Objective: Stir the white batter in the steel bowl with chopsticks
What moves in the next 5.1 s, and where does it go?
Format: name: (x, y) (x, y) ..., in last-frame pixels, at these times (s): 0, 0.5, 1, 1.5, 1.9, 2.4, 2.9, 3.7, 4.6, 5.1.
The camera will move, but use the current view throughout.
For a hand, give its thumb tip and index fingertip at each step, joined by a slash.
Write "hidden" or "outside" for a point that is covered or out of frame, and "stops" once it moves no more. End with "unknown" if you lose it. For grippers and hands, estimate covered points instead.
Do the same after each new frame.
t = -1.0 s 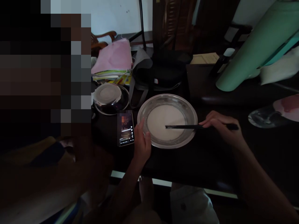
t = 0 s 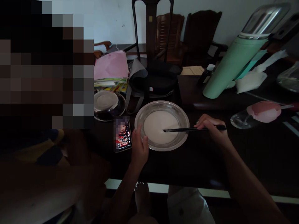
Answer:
black chopsticks: (195, 129) (187, 127) (195, 130) (187, 129) (191, 126) (193, 131) (189, 126) (195, 128) (189, 126) (194, 129)

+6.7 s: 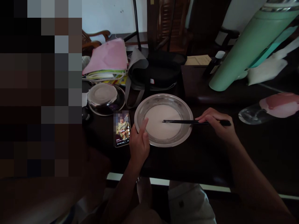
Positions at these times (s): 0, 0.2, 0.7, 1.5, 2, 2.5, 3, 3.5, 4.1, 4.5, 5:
black chopsticks: (197, 122) (195, 126) (196, 123) (196, 123) (193, 125) (196, 123) (197, 123) (193, 127) (200, 124) (199, 126) (190, 124)
left hand: (145, 132)/(146, 119) (145, 133)/(146, 120) (145, 133)/(146, 120) (146, 134)/(144, 120) (146, 133)/(139, 118) (145, 132)/(131, 118) (145, 132)/(135, 117) (145, 132)/(139, 118) stops
right hand: (204, 116)/(198, 124) (204, 117)/(199, 126) (203, 117)/(198, 125) (202, 117)/(197, 125) (201, 118)/(196, 126) (203, 117)/(198, 125) (203, 117)/(198, 125) (201, 119)/(196, 127) (205, 116)/(199, 125) (205, 117)/(199, 126) (199, 121)/(194, 126)

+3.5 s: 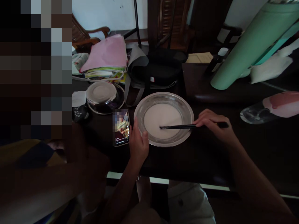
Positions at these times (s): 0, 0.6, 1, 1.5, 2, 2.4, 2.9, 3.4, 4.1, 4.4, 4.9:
black chopsticks: (194, 126) (202, 123) (201, 126) (192, 123) (202, 122) (200, 124) (194, 121) (202, 124) (202, 124) (203, 122) (191, 124)

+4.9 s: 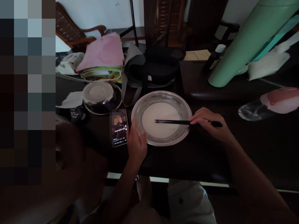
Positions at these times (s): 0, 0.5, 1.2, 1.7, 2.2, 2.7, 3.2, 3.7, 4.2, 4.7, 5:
black chopsticks: (188, 123) (197, 120) (198, 121) (189, 122) (198, 121) (190, 123) (196, 120) (191, 125) (193, 119) (196, 124) (198, 122)

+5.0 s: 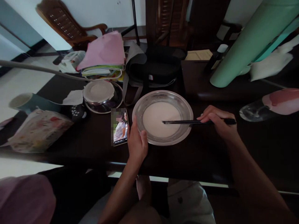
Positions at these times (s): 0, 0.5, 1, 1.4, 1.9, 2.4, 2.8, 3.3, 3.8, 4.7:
black chopsticks: (199, 122) (190, 124) (199, 118) (201, 120) (192, 123) (198, 119) (201, 120) (194, 124) (196, 118) (190, 123)

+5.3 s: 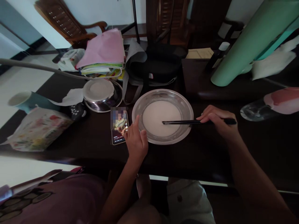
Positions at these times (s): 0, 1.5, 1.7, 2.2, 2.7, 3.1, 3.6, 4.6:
black chopsticks: (199, 122) (192, 122) (202, 120) (192, 121) (197, 119) (198, 118) (198, 122) (203, 120)

